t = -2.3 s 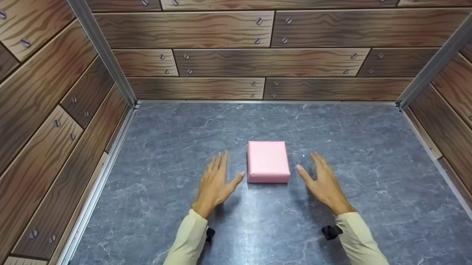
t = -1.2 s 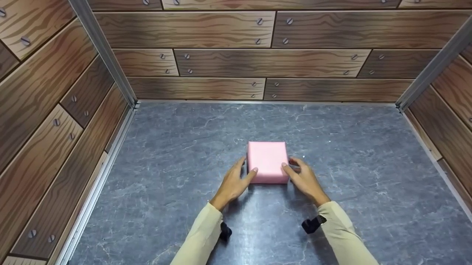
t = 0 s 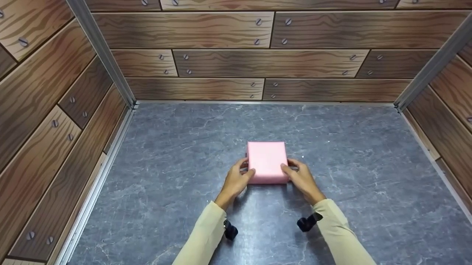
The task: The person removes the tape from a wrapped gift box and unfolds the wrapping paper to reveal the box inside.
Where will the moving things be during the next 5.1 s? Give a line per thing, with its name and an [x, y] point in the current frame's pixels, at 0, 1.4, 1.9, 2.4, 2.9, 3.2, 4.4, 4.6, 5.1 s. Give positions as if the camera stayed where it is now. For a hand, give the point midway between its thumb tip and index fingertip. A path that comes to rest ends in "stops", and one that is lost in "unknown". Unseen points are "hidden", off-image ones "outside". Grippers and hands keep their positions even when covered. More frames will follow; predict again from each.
left hand: [258, 166] [255, 162] [253, 162] [252, 160] [251, 158] [251, 157] [250, 158] [251, 158] [255, 164]
right hand: [289, 164] [289, 158] [289, 159] [289, 157] [291, 158] [294, 155] [294, 158] [294, 158] [289, 169]

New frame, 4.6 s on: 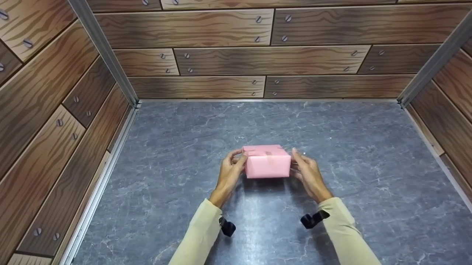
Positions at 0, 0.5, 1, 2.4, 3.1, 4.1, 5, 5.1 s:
left hand: [252, 155] [256, 161] [256, 167] [272, 165] [276, 169] stops
right hand: [295, 155] [290, 166] [290, 169] [287, 163] [286, 161] [290, 159] [295, 160] [295, 160]

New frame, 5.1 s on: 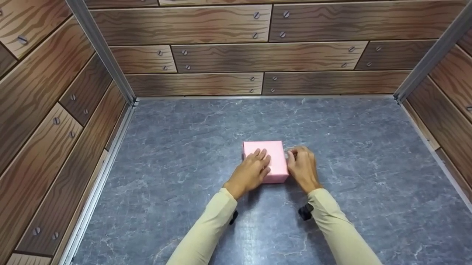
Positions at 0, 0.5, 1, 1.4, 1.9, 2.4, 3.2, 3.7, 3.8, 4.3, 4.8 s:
right hand: [294, 156] [295, 155] [297, 155] [298, 155] [301, 154] [295, 156] [286, 170] [284, 171] [284, 168] [284, 163] [284, 162]

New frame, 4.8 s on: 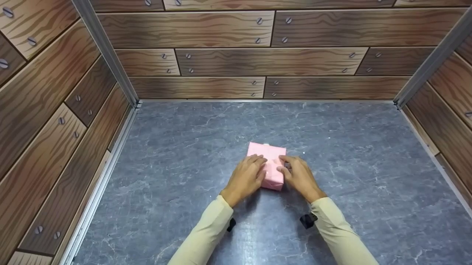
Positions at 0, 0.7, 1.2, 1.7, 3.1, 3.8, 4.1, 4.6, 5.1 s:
right hand: [285, 165] [285, 164] [279, 163] [282, 163] [296, 163] [298, 164] stops

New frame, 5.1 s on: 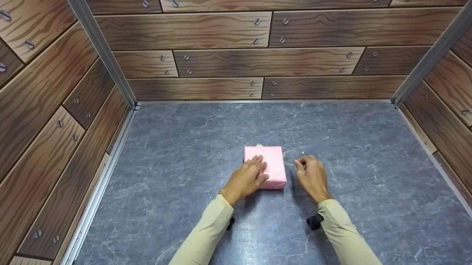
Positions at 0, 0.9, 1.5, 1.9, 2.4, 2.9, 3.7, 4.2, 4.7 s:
right hand: [301, 165] [302, 166] [301, 163] [296, 166] [285, 176] [281, 180] [285, 175] [280, 175] [280, 174]

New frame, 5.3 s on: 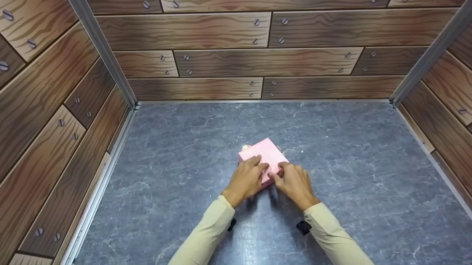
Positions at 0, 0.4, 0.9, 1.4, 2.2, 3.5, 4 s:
right hand: [280, 174] [280, 171] [283, 168] [285, 166] [279, 162] [293, 158] [299, 158]

